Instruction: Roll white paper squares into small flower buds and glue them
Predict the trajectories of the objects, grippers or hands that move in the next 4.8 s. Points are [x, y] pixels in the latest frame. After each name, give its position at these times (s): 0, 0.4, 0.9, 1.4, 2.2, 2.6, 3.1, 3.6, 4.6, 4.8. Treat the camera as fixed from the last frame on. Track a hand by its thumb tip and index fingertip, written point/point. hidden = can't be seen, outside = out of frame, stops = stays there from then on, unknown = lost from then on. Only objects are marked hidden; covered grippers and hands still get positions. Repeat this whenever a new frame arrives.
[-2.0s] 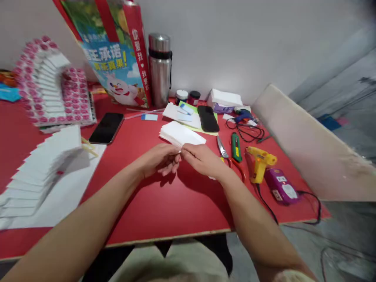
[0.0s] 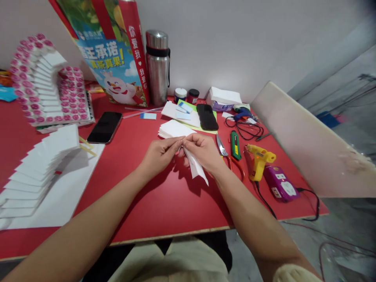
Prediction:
white tissue paper piece: [195, 165] [195, 165] [194, 163] [193, 169] [195, 159] [192, 163] [194, 160] [194, 161] [192, 161] [196, 157]
left hand: [181, 142]/[186, 148] [179, 144]/[186, 143] [177, 141]/[178, 145] [180, 142]/[181, 148] [179, 143]/[179, 152] [178, 144]/[177, 151] [178, 147]/[184, 143] [178, 145]/[179, 139] [180, 144]/[185, 144] [181, 143]/[182, 140]
right hand: [181, 141]/[184, 145] [179, 140]/[181, 146] [181, 140]/[178, 145] [180, 144]/[179, 145] [179, 145]/[183, 147] [178, 145]/[182, 147] [181, 144]/[186, 146] [182, 144]/[185, 145] [181, 143]/[183, 146] [190, 131]/[191, 144]

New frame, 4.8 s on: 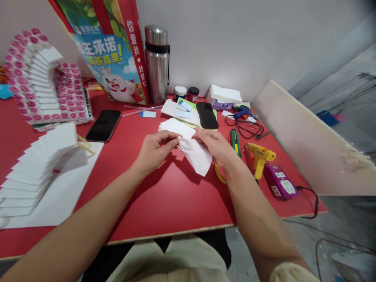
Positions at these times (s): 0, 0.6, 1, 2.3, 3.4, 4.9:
white tissue paper piece: [197, 156] [202, 167] [196, 156] [188, 161] [195, 159] [190, 152]
left hand: [181, 141]/[182, 139] [184, 144]/[187, 145] [183, 144]/[183, 142] [180, 140]/[182, 139] [181, 142]/[181, 139] [175, 134]/[181, 133]
right hand: [191, 129]/[192, 142] [185, 143]/[181, 147] [179, 150]/[183, 143] [181, 143]/[184, 143] [180, 143]/[179, 147] [186, 126]/[175, 139]

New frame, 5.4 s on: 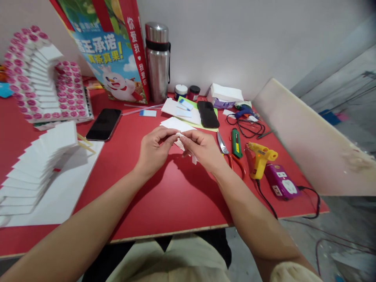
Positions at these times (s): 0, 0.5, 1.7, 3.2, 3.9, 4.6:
white tissue paper piece: [184, 146] [184, 149] [187, 145] [184, 143] [186, 143] [193, 149]
left hand: [178, 135]/[181, 134] [179, 137]/[185, 131] [183, 139]/[190, 134] [182, 136]/[181, 135] [183, 137]/[184, 135] [180, 136]/[185, 134]
right hand: [179, 136]/[177, 139] [180, 137]/[178, 144] [184, 136]/[183, 143] [180, 137]/[183, 142] [182, 137]/[185, 141] [186, 135]/[177, 139]

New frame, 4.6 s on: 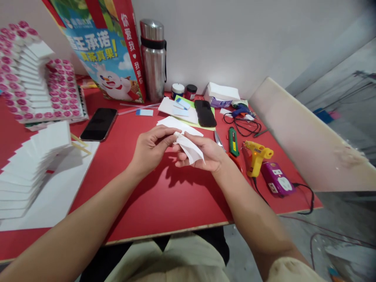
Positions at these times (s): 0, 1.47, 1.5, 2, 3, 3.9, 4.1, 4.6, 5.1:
white tissue paper piece: [190, 148] [186, 141] [186, 141] [186, 141] [191, 145] [185, 140] stops
right hand: [183, 134]/[174, 139] [182, 135]/[180, 141] stops

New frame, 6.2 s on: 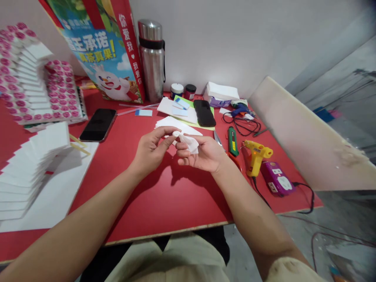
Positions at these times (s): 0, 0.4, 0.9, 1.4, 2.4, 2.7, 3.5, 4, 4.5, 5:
white tissue paper piece: [187, 143] [182, 139] [177, 137] [178, 138] [178, 139] [175, 136] stops
right hand: [183, 134]/[179, 137] [182, 134]/[181, 137] [179, 138]/[180, 136] [180, 136]/[178, 141] [180, 141]/[178, 144] [178, 136]/[174, 129] [179, 136]/[173, 136] [180, 136]/[181, 142] [180, 138]/[178, 144] [178, 140]/[178, 146]

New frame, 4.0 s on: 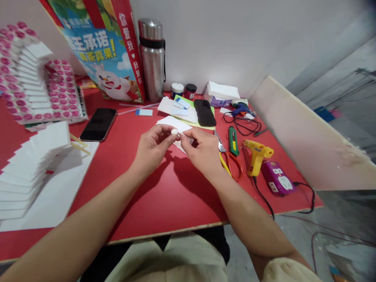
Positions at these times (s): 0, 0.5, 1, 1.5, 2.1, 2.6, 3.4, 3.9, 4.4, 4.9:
left hand: [179, 135]/[176, 132] [178, 135]/[175, 131] [175, 139]/[177, 135] [179, 139]/[177, 137] [181, 140]/[178, 138] [182, 143]/[177, 139] [184, 143]/[177, 138] [184, 146]/[178, 141] [179, 137]/[181, 135] [181, 138]/[181, 133]
right hand: [181, 135]/[181, 142] [181, 137]/[179, 143] [179, 140]/[179, 146] [181, 139]/[180, 145] [180, 139]/[179, 146] [180, 141]/[179, 146] [177, 140]/[178, 145] [177, 141]/[179, 147] [187, 124]/[181, 138] [183, 128]/[179, 137]

